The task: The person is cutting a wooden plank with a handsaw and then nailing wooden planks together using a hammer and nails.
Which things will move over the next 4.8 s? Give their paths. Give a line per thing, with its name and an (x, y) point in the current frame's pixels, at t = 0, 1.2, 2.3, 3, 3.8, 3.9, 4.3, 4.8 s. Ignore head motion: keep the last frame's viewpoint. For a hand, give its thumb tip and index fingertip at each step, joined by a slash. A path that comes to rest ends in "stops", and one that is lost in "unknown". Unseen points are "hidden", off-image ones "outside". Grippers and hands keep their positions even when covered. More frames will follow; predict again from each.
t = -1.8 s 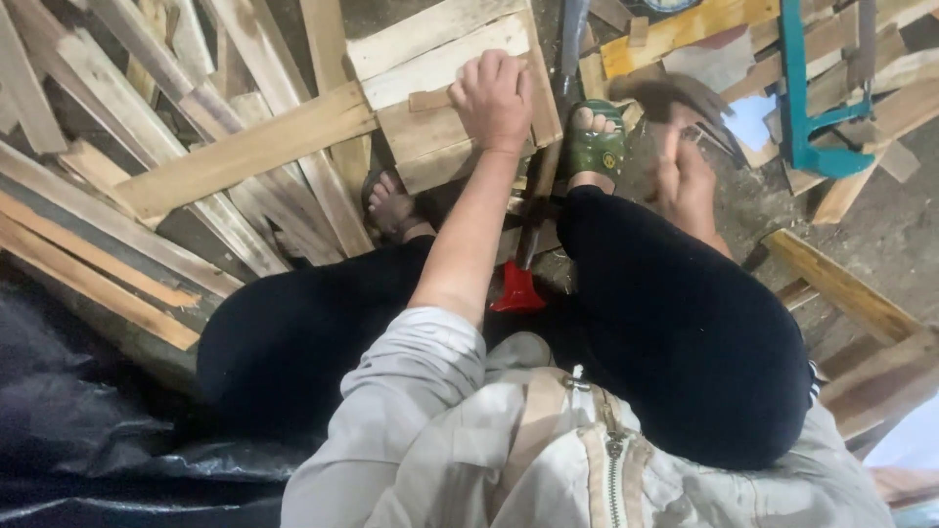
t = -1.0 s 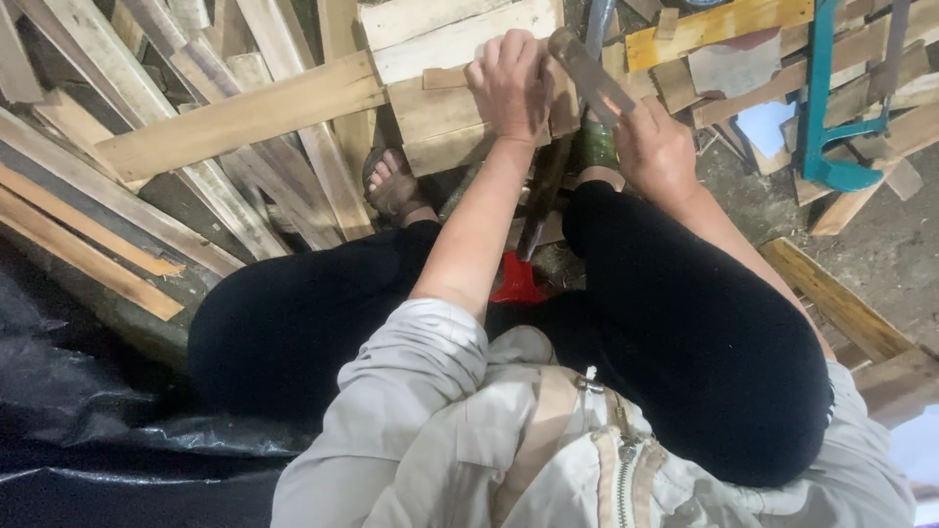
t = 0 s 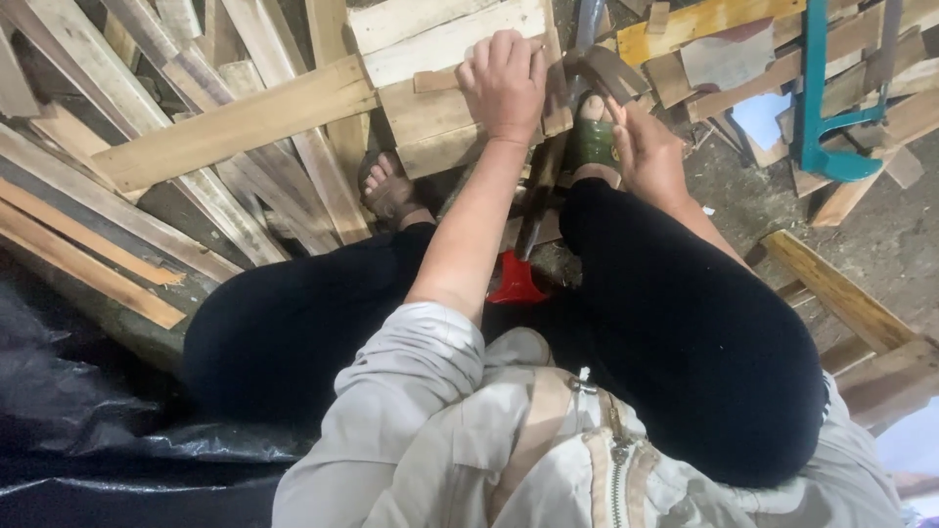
claw hammer with wooden handle: (613, 85) (603, 83) (584, 89) (591, 89) (588, 72) (598, 65) (588, 80) (608, 78)
left hand: (537, 45)/(531, 59) (551, 94)/(532, 77) (552, 97)/(529, 69) (545, 91)/(533, 76) (558, 98)/(533, 73) stops
right hand: (620, 125)/(621, 121) (622, 121)/(622, 108) (617, 111)/(605, 83) (610, 123)/(613, 114) (603, 109)/(608, 91) (610, 102)/(616, 104) (608, 100)/(605, 78) (619, 104)/(622, 78)

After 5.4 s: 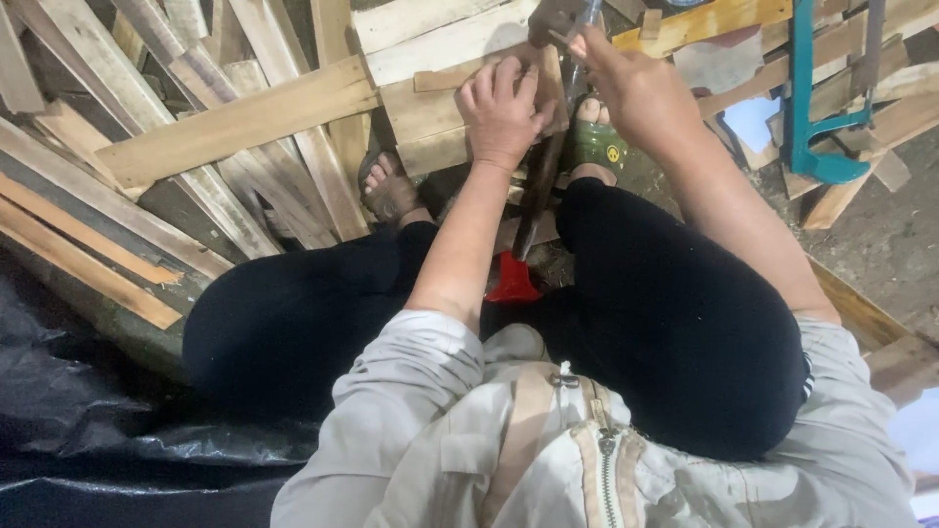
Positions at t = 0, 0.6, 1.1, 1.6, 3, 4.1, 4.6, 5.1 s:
claw hammer with wooden handle: (572, 37) (575, 26) (572, 14) (580, 20) (598, 66) (576, 79) (620, 72) (600, 80)
left hand: (548, 96)/(531, 67) (553, 92)/(530, 65) (551, 93)/(531, 68) (551, 93)/(529, 72) (551, 96)/(531, 69) (548, 96)/(527, 70) (552, 99)/(530, 68) (564, 116)/(541, 75)
right hand: (591, 68)/(589, 26) (585, 45)/(582, 5) (582, 28)/outside (600, 54)/(598, 10) (608, 95)/(615, 62) (597, 105)/(594, 74) (620, 112)/(618, 80) (608, 121)/(610, 86)

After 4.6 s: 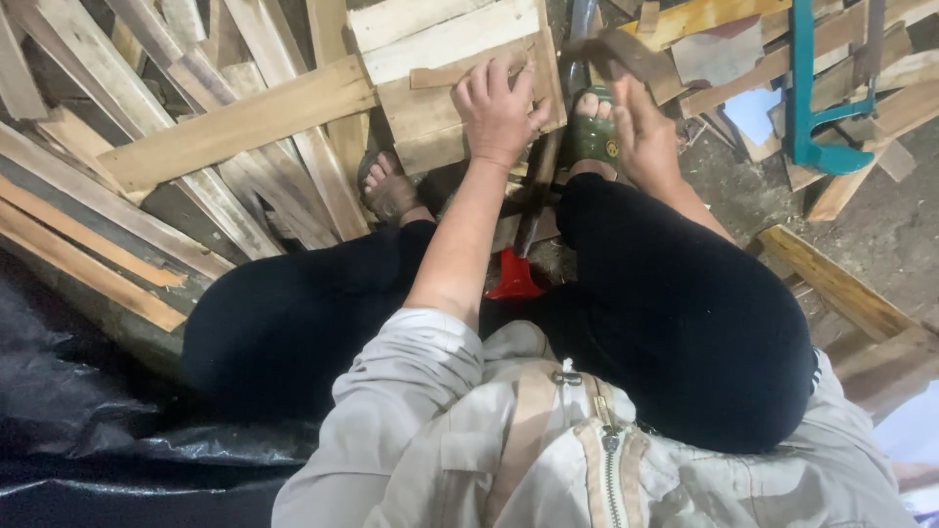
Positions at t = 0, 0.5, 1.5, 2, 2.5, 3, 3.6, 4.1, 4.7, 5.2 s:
claw hammer with wooden handle: (616, 67) (596, 76) (588, 82) (569, 86) (558, 91) (566, 116) (568, 113) (568, 119) (566, 105) (568, 106)
left hand: (549, 96)/(526, 66) (561, 113)/(538, 73) (566, 130)/(544, 82) (564, 128)/(543, 91) (566, 140)/(535, 101) (542, 131)/(526, 108) (546, 128)/(529, 103) stops
right hand: (617, 108)/(615, 76) (605, 117)/(607, 82) (605, 116)/(602, 82) (579, 121)/(578, 86) (572, 121)/(578, 89) (574, 135)/(572, 88) (579, 129)/(579, 117) (575, 134)/(581, 110) (567, 135)/(578, 120) (572, 139)/(579, 120)

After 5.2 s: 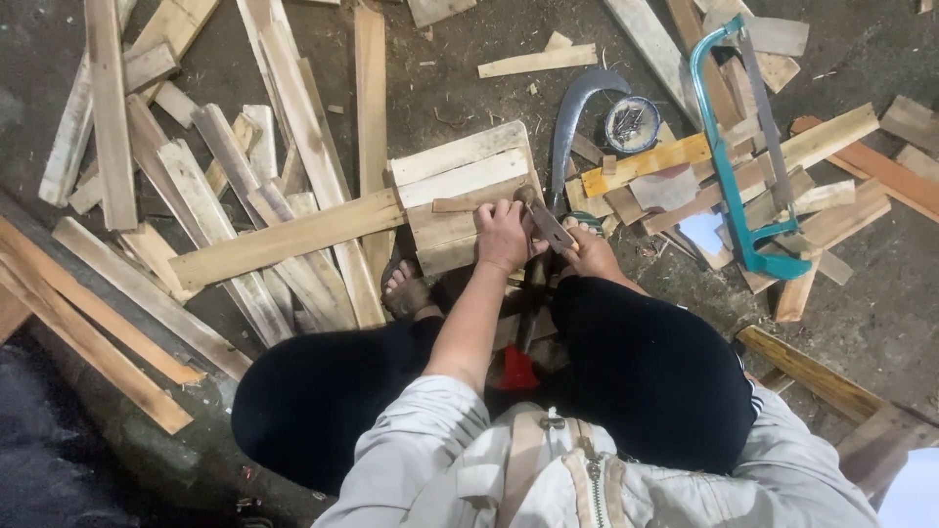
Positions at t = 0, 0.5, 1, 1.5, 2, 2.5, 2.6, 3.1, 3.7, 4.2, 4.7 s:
claw hammer with wooden handle: (553, 227) (770, 141) (885, 143) (587, 192) (535, 125) (567, 193) (565, 204) (560, 213) (567, 200) (584, 210) (576, 223)
left hand: (541, 243)/(522, 223) (550, 244)/(535, 205) stops
right hand: (559, 251)/(562, 237) (770, 147)/(773, 144) (709, 203)/(716, 214) (582, 226)/(596, 224) (528, 155)/(519, 167) (565, 218)/(582, 217) (567, 225)/(587, 226) (571, 235)/(587, 232) (579, 226)/(593, 219) (589, 228)/(593, 220) (583, 239)/(592, 232)

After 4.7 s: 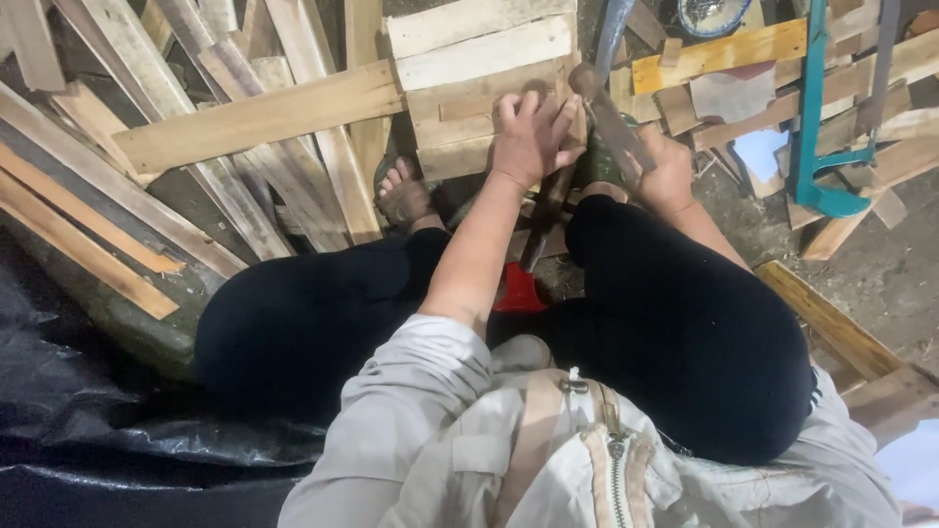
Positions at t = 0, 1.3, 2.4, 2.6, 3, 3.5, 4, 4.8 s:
claw hammer with wooden handle: (616, 126) (608, 142) (613, 121) (597, 106) (609, 95) (601, 64) (614, 57) (609, 85)
left hand: (575, 149)/(571, 102) (554, 160)/(544, 120) (581, 149)/(566, 109) (580, 150)/(563, 118) (575, 143)/(566, 106) stops
right hand: (620, 149)/(632, 140) (605, 147)/(636, 136) (612, 143)/(627, 129) (619, 127)/(630, 117) (613, 127)/(629, 135) (614, 95)/(622, 93) (615, 69)/(636, 85) (615, 104)/(636, 106)

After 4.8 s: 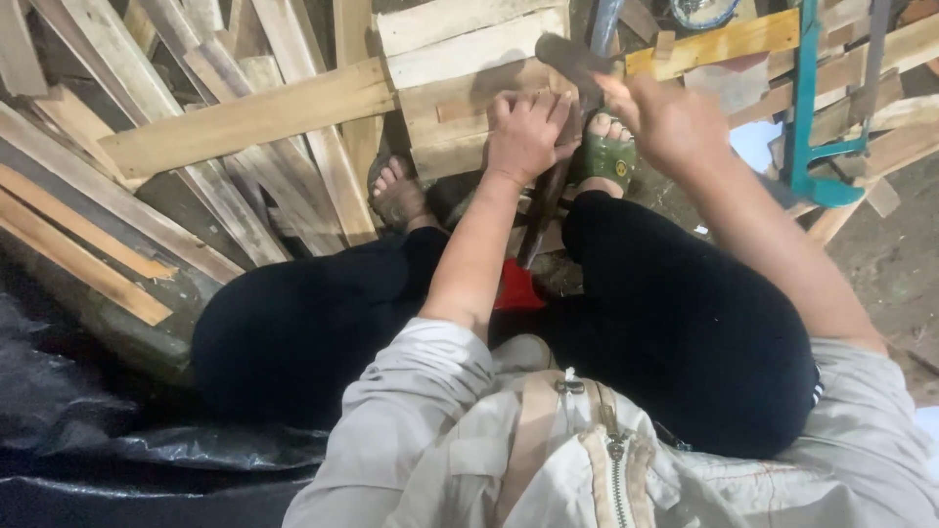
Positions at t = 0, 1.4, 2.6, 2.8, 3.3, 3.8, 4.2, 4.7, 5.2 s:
claw hammer with wooden handle: (605, 82) (612, 99) (605, 63) (610, 44) (617, 58) (593, 100) (599, 105) (598, 120) (623, 114)
left hand: (576, 145)/(563, 100) (575, 143)/(562, 99) (577, 140)/(564, 95) (576, 142)/(563, 97) (577, 145)/(565, 97) (573, 143)/(563, 102) (579, 142)/(566, 107) (577, 142)/(553, 118) (581, 146)/(558, 103)
right hand: (612, 101)/(632, 103) (619, 119)/(630, 115) (605, 72)/(625, 66) (612, 62)/(629, 53) (601, 58)/(632, 70) (625, 122)/(637, 116) (614, 118)/(634, 118) (605, 135)/(633, 129) (628, 119)/(635, 127)

